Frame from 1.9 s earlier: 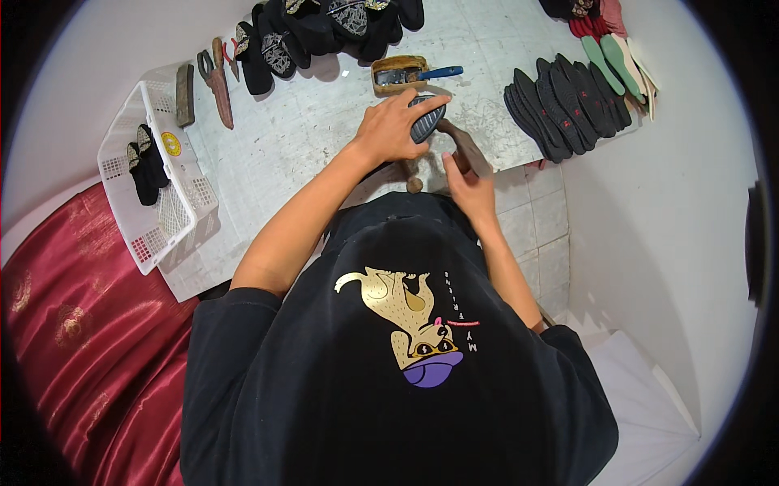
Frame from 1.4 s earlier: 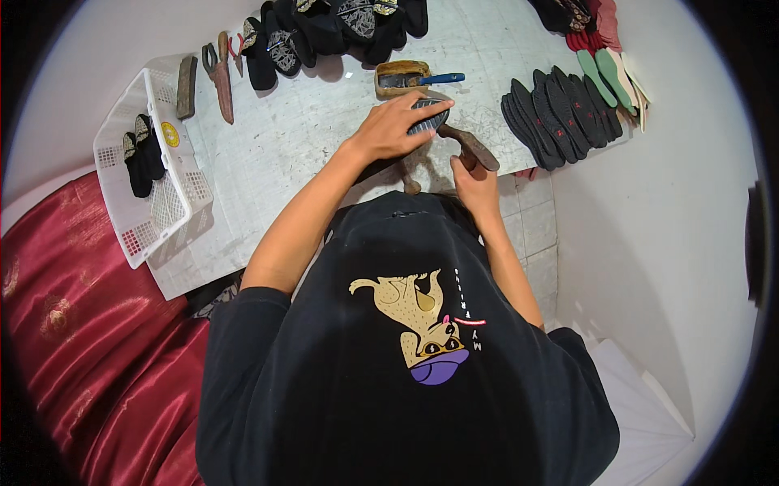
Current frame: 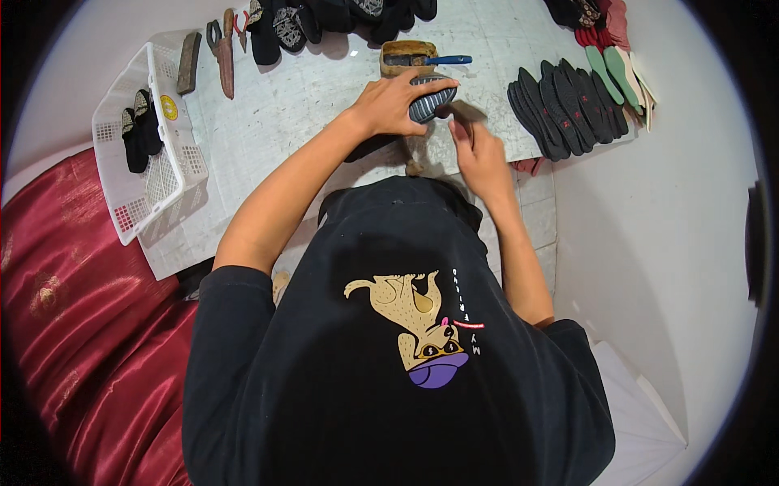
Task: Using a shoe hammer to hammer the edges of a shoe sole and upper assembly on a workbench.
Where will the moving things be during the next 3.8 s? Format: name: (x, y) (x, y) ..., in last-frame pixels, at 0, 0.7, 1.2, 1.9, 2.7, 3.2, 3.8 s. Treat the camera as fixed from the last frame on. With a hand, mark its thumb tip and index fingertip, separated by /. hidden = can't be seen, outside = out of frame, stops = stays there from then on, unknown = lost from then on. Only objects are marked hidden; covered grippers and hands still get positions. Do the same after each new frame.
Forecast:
shoe hammer with wooden handle: (466, 124) (462, 141) (453, 147) (466, 130) (484, 109) (484, 103) (486, 100)
left hand: (422, 127)/(456, 82) (424, 129)/(457, 85) (427, 129)/(457, 84) (453, 83)/(437, 72) (446, 71)/(424, 75) (449, 76)/(430, 76) (438, 94)/(412, 82)
right hand: (454, 124)/(456, 121) (439, 142)/(450, 145) (436, 146)/(446, 147) (464, 127)/(455, 153) (478, 104)/(472, 109) (476, 97)/(473, 101) (476, 100)/(480, 117)

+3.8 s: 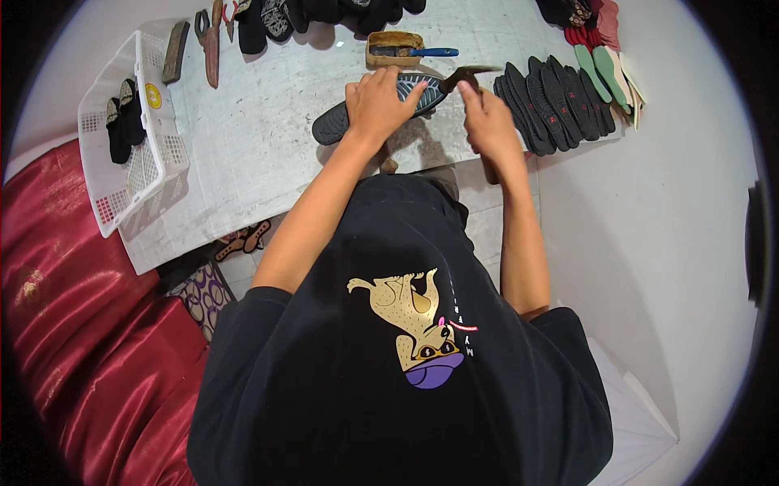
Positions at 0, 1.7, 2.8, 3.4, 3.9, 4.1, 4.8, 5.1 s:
shoe hammer with wooden handle: (471, 90) (421, 83) (392, 98) (415, 121) (418, 129) (430, 125) (462, 104) (465, 98)
left hand: (421, 85)/(396, 73) (419, 118)/(383, 92) (376, 120)/(366, 101) (374, 127)/(365, 104) (372, 125)/(367, 105) (372, 126)/(366, 105) (378, 129)/(365, 107) (378, 132)/(360, 111)
right hand: (460, 89)/(464, 108) (408, 88)/(419, 92) (388, 109)/(399, 104) (400, 129)/(412, 126) (414, 142)/(421, 133) (417, 134)/(425, 126) (448, 104)/(451, 93) (448, 101)/(453, 93)

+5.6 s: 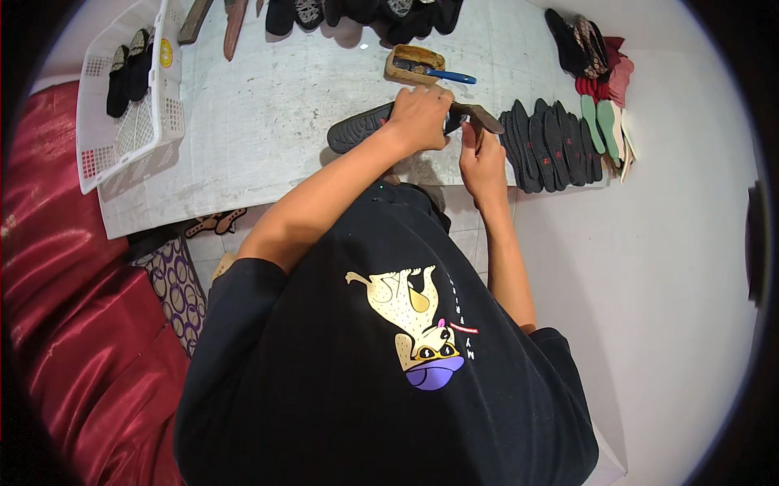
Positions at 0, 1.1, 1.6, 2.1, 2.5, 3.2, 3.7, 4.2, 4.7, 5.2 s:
shoe hammer with wooden handle: (477, 124) (483, 120) (476, 95) (454, 96) (450, 74) (434, 105) (416, 111) (426, 143) (429, 145) (439, 134)
left hand: (446, 139)/(449, 92) (437, 131)/(428, 96) (431, 134)/(412, 95) (429, 134)/(405, 98) (405, 141)/(381, 103) (397, 132)/(389, 107) (387, 131)/(386, 113) (389, 134)/(387, 116) (401, 138)/(417, 95) (407, 137)/(439, 95)
right hand: (463, 126)/(466, 116) (471, 120)/(474, 124) (464, 105)/(466, 110) (446, 109)/(453, 115) (443, 84)/(446, 87) (421, 106)/(431, 113) (400, 118)/(414, 123) (407, 149)/(420, 149) (415, 146)/(423, 139) (420, 135)/(430, 142)

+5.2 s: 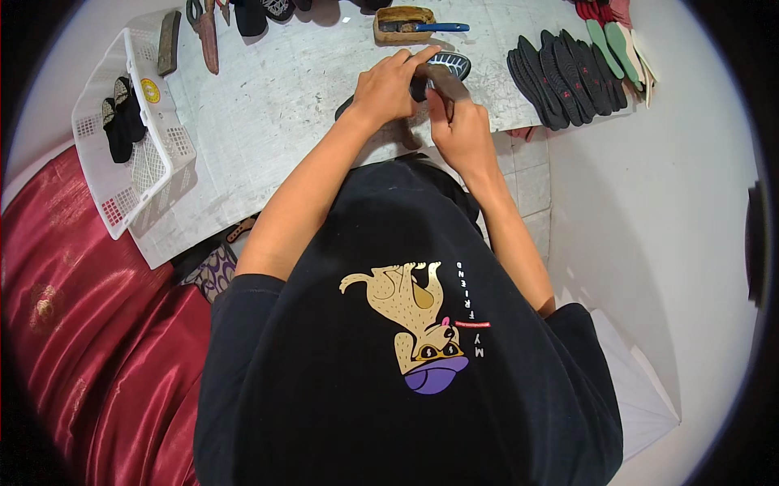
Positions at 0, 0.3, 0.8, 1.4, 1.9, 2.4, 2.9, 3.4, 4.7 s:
black shoe with ribbed sole: (405, 85) (406, 83) (407, 86) (410, 89) (401, 90) (405, 90) (412, 92) (408, 89) (421, 73)
shoe hammer with wooden handle: (447, 90) (456, 87) (489, 82) (489, 85) (485, 101) (466, 125) (450, 136) (456, 141) (507, 89)
left hand: (416, 99)/(437, 50) (415, 99)/(435, 51) (441, 97)/(445, 48) (450, 80)/(452, 50) (451, 67)/(429, 49) (453, 67)/(431, 51) (455, 69)/(432, 53) (456, 66)/(431, 47) (456, 47)/(429, 41)
right hand: (426, 96)/(440, 100) (438, 89)/(449, 91) (472, 79)/(466, 75) (480, 87)/(474, 81) (482, 101)/(474, 91) (447, 116)/(451, 112) (431, 124)/(445, 130) (439, 141)/(446, 135) (477, 91)/(482, 85)

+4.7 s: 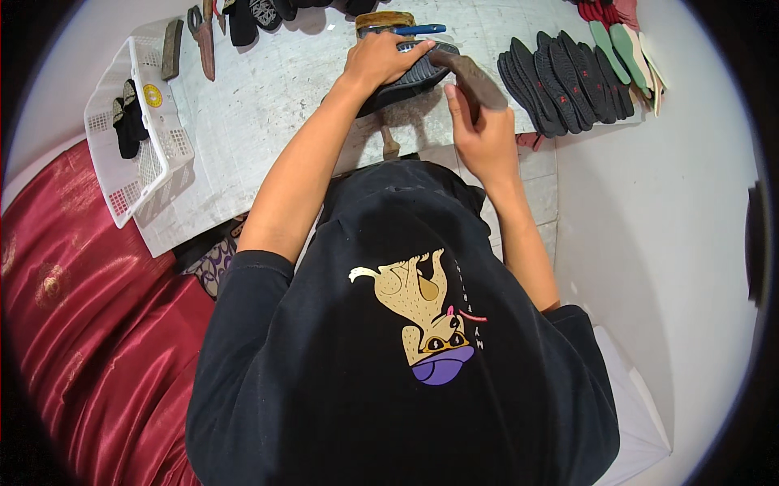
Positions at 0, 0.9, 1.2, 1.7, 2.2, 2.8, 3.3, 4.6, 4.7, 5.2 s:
black shoe with ribbed sole: (399, 78) (394, 79) (397, 80) (397, 79) (401, 80) (406, 79) (409, 80) (414, 80) (418, 80) (430, 77)
shoe hammer with wooden handle: (472, 90) (435, 83) (438, 81) (436, 81) (436, 95) (428, 89) (428, 86) (406, 85) stops
left hand: (432, 49)/(410, 44) (405, 56)/(380, 69) (410, 55)/(386, 66) (389, 68)/(370, 80) (397, 67)/(376, 78) (406, 65)/(386, 71) (405, 65)/(384, 68) (361, 64)/(376, 68) (364, 60)/(379, 63) (385, 60)/(397, 63)
right hand: (438, 93)/(447, 87) (423, 93)/(437, 97) (429, 94)/(429, 78) (422, 90)/(432, 91) (419, 102)/(435, 104) (425, 104)/(438, 104) (416, 101)/(434, 103) (396, 95)/(408, 94) (399, 95)/(412, 95) (401, 95)/(415, 90)

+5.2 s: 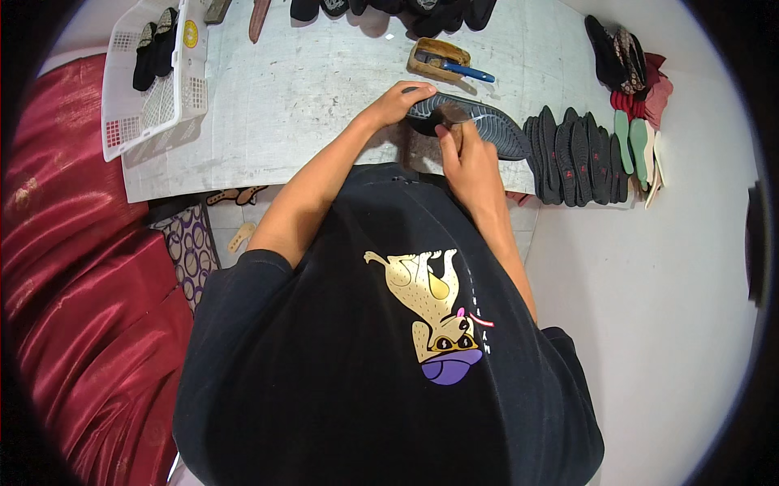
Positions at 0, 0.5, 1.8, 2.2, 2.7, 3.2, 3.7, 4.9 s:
shoe hammer with wooden handle: (454, 120) (456, 123) (441, 126) (444, 115) (433, 113) (449, 85) (456, 113) (459, 111)
left hand: (432, 89)/(440, 95) (426, 130)/(434, 89) (433, 130)/(440, 94) (440, 127)/(443, 95) (436, 125)/(442, 97) (443, 127)/(438, 90) (437, 127)/(436, 96) (438, 121)/(449, 82)
right hand: (443, 132)/(455, 131) (441, 128)/(451, 131) (426, 132)/(439, 130) (425, 123)/(436, 123) (423, 127)/(437, 124) (433, 97)/(435, 96) (436, 122)/(438, 115) (447, 117)/(457, 124)

